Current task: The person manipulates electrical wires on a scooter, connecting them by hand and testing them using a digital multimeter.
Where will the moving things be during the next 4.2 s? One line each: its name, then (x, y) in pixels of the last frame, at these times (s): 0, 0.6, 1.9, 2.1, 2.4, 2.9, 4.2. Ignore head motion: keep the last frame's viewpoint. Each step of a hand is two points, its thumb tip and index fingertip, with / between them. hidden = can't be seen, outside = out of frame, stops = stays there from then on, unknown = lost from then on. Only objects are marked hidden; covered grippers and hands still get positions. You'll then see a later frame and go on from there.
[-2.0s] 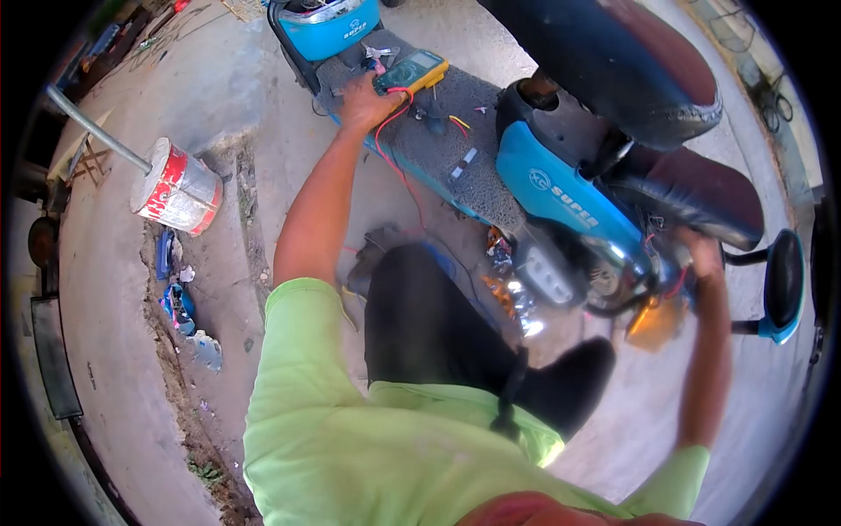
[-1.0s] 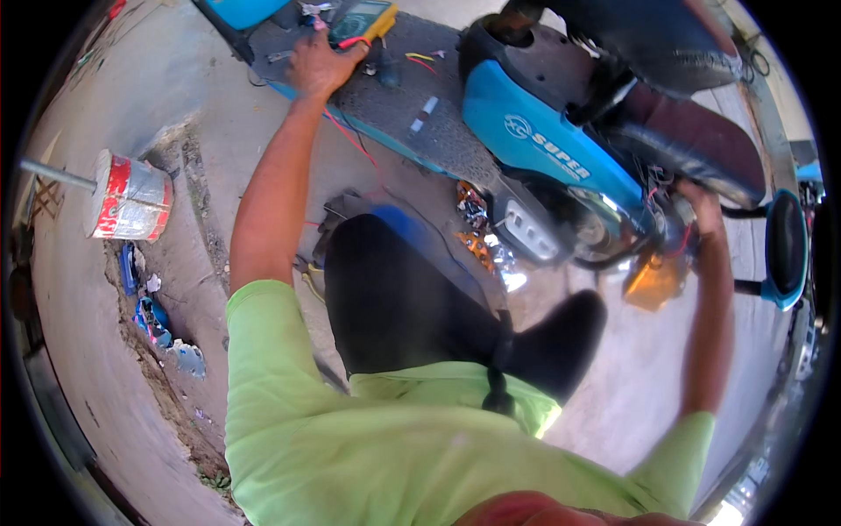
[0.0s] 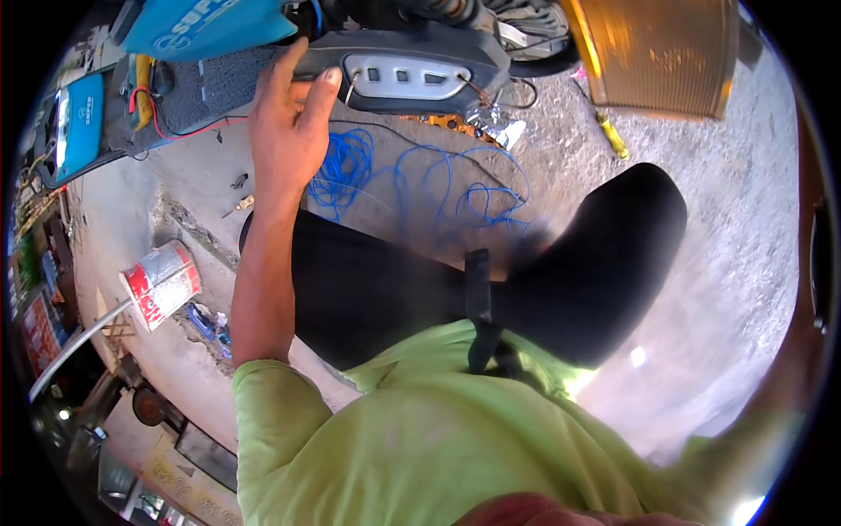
left hand: (332, 77)/(313, 51) (373, 45)/(323, 18) (382, 48)/(338, 9) (367, 74)/(329, 24) (317, 121)/(288, 81) (170, 52)/outside unknown

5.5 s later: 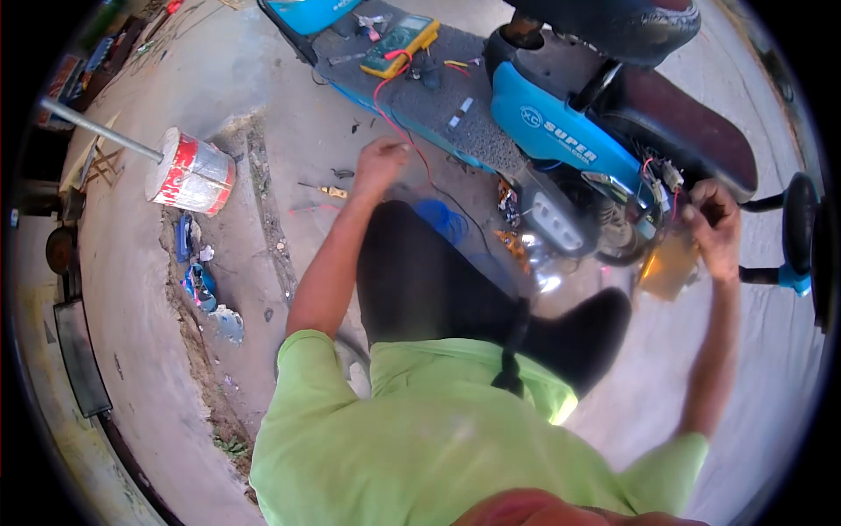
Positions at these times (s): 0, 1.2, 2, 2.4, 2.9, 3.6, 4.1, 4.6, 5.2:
black test probe with lead: hidden hidden (446, 182) (432, 174) (397, 150) (713, 263) (699, 230) (701, 215) (694, 204)
left hand: (413, 147)/(414, 146) (468, 229)/(469, 227) (450, 198)/(458, 197) (436, 184)/(444, 176) (399, 154)/(404, 147) (474, 229)/(482, 220) (479, 234)/(486, 220) (473, 233)/(477, 225) (449, 213)/(450, 206)
right hand: (689, 204)/(695, 206) (707, 213)/(713, 215) (707, 203)/(698, 201) (569, 268)/(599, 218) (520, 307)/(510, 300) (729, 264)/(714, 240) (693, 240)/(693, 216) (698, 227)/(696, 206) (698, 212)/(693, 193)

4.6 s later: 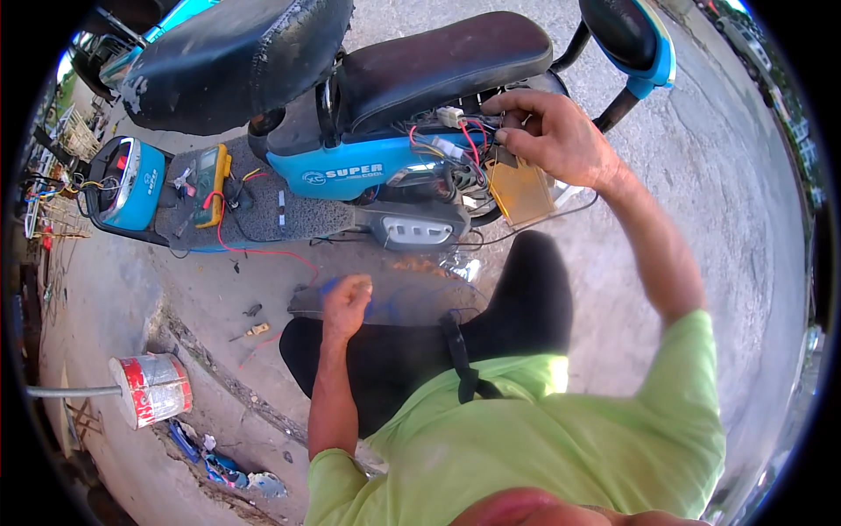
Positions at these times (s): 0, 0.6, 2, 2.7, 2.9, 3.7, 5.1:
red test probe with lead: hidden hidden (270, 258) (270, 295) (256, 287) (206, 252) (197, 165)
left hand: (367, 288)/(366, 279) (335, 290)/(333, 282) (257, 262)/(259, 261) (239, 300)/(239, 292) (212, 308)/(210, 302) (179, 249)/(185, 237) (165, 172)/(185, 158)
right hand: (508, 135)/(497, 118) (499, 122)/(484, 110) (585, 111)/(577, 102) (564, 112)/(572, 113) (556, 119)/(549, 117) (533, 140)/(532, 132) (534, 118)/(535, 121)

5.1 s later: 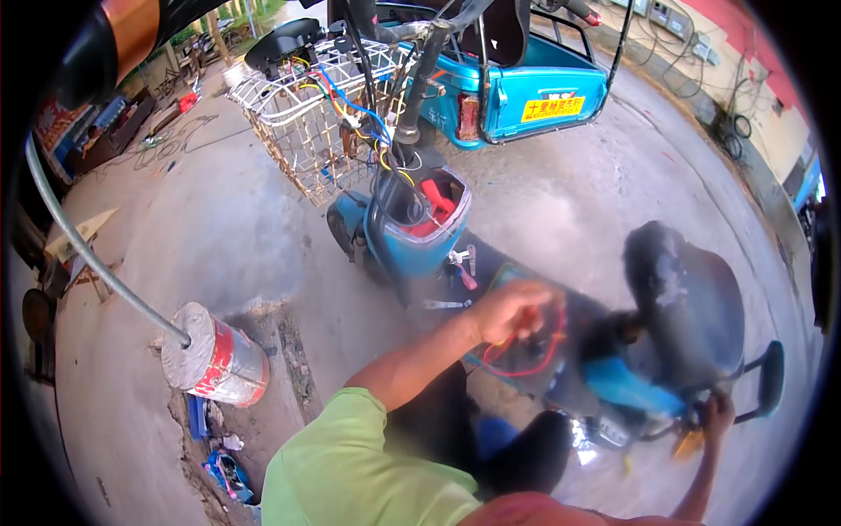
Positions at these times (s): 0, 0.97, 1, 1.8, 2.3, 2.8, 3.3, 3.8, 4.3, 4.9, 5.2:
red test probe with lead: (552, 305) hidden hidden hidden hidden (503, 395) (513, 412) (528, 409) (560, 384) (535, 380) (481, 395)
black scooter headlight unit: (282, 45) (282, 45) (282, 45) (282, 45) (282, 45) (292, 41) (268, 16) (231, 193) (337, 251) (374, 276) (399, 283)
bunch of black-headed keys: hidden hidden hidden hidden hidden hidden hidden (196, 209) (196, 209) (378, 296) (458, 328)
left hand: (543, 297)/(559, 298) (528, 304)/(541, 309) (523, 302)/(537, 307) (603, 374)/(613, 352) (534, 359)/(549, 326) (303, 63)/(274, 27) (288, 29)/(252, 20) (232, 235)/(202, 205) (316, 295)/(319, 255) (384, 316)/(337, 275) (423, 318)/(388, 293)
right hand: (711, 400)/(710, 400) (715, 381)/(719, 379) (714, 380)/(719, 377) (683, 403)/(700, 384) (477, 410)/(481, 414) (512, 388)/(505, 401) (519, 405)/(511, 415) (530, 409)/(523, 413) (569, 372)/(562, 383) (568, 271)/(572, 271) (475, 324)/(468, 321)

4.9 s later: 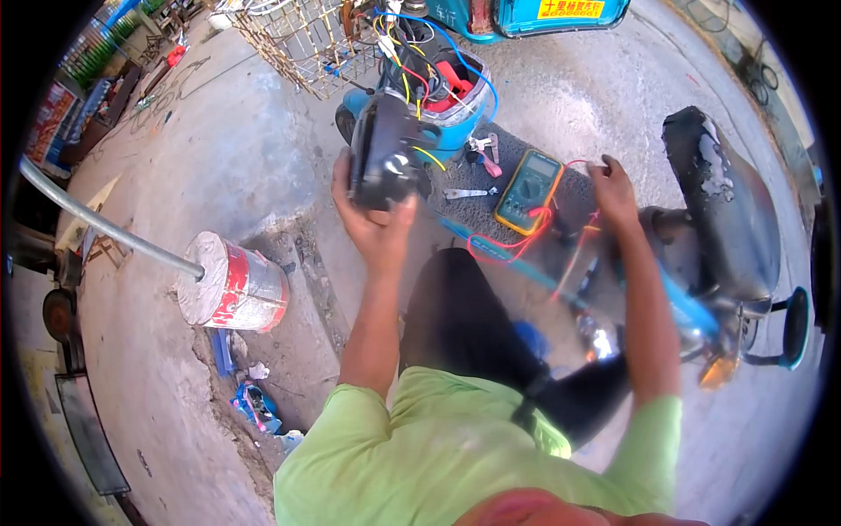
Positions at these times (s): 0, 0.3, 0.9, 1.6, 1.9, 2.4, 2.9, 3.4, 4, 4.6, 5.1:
red test probe with lead: (568, 274) (525, 263) stops
black scooter headlight unit: (385, 151) (414, 153) (422, 168) (396, 166) (381, 159) (381, 156) (376, 158) (343, 174) (325, 185) (312, 181) (308, 184)
bunch of black-headed keys: (380, 158) (484, 201) (486, 208) (459, 204) (447, 198) (439, 198) (432, 195) (403, 216) (377, 216) (300, 230) (300, 230)
blue scooter harness wire: (489, 87) (489, 87) (489, 87) (489, 87) (489, 87) (489, 87) (489, 87) (489, 87) (489, 87) (423, 114) (456, 108)
left hand: (399, 194)/(344, 158) (443, 196)/(402, 160) (401, 179)/(379, 134) (352, 148)/(357, 124) (333, 147)/(338, 116) (332, 139)/(333, 116) (318, 138)/(330, 117) (272, 173)/(306, 133) (269, 184)/(300, 146) (296, 167)/(303, 150) (305, 171)/(312, 151)
right hand: (598, 160)/(601, 162) (504, 197)/(495, 198) (489, 207)/(480, 201) (467, 215)/(469, 207) (463, 205)/(467, 196) (461, 207)/(460, 199) (458, 204)/(454, 185) (420, 237)/(416, 210) (391, 247)/(395, 217) (400, 166)/(401, 186) (418, 144)/(408, 150)

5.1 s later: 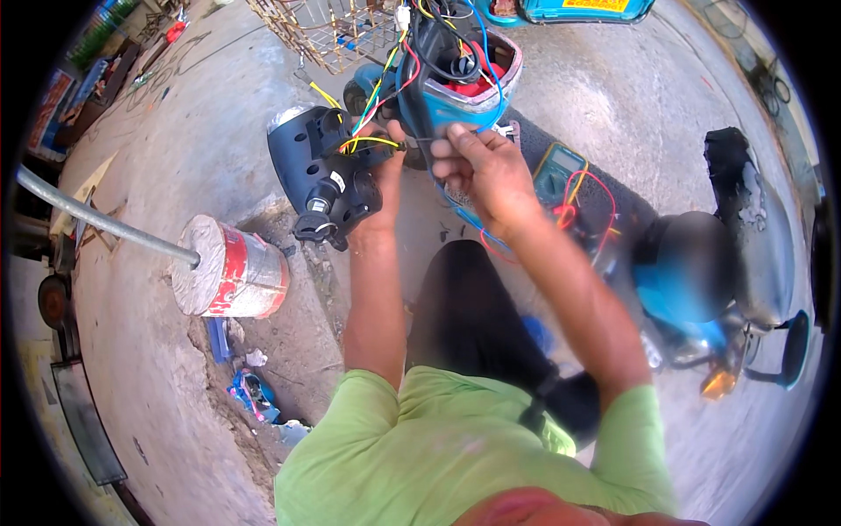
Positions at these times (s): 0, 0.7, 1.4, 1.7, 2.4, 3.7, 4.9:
black scooter headlight unit: (322, 168) (338, 173) (351, 169) (361, 168) (409, 170) (399, 153) (417, 134)
blue scooter harness wire: (501, 95) (507, 100) (512, 93) (502, 71) (524, 76) (524, 61) (539, 50)
left hand: (319, 153)/(328, 131) (338, 155)/(350, 134) (354, 147)/(369, 114) (362, 139)/(376, 109) (357, 156)/(401, 123) (351, 140)/(396, 108) (353, 118)/(389, 87)
right hand: (451, 131)/(438, 136) (465, 147)/(450, 153) (453, 125)/(442, 131) (426, 99)/(419, 109) (458, 107)/(452, 105) (467, 87)/(452, 88) (484, 83)/(481, 85)

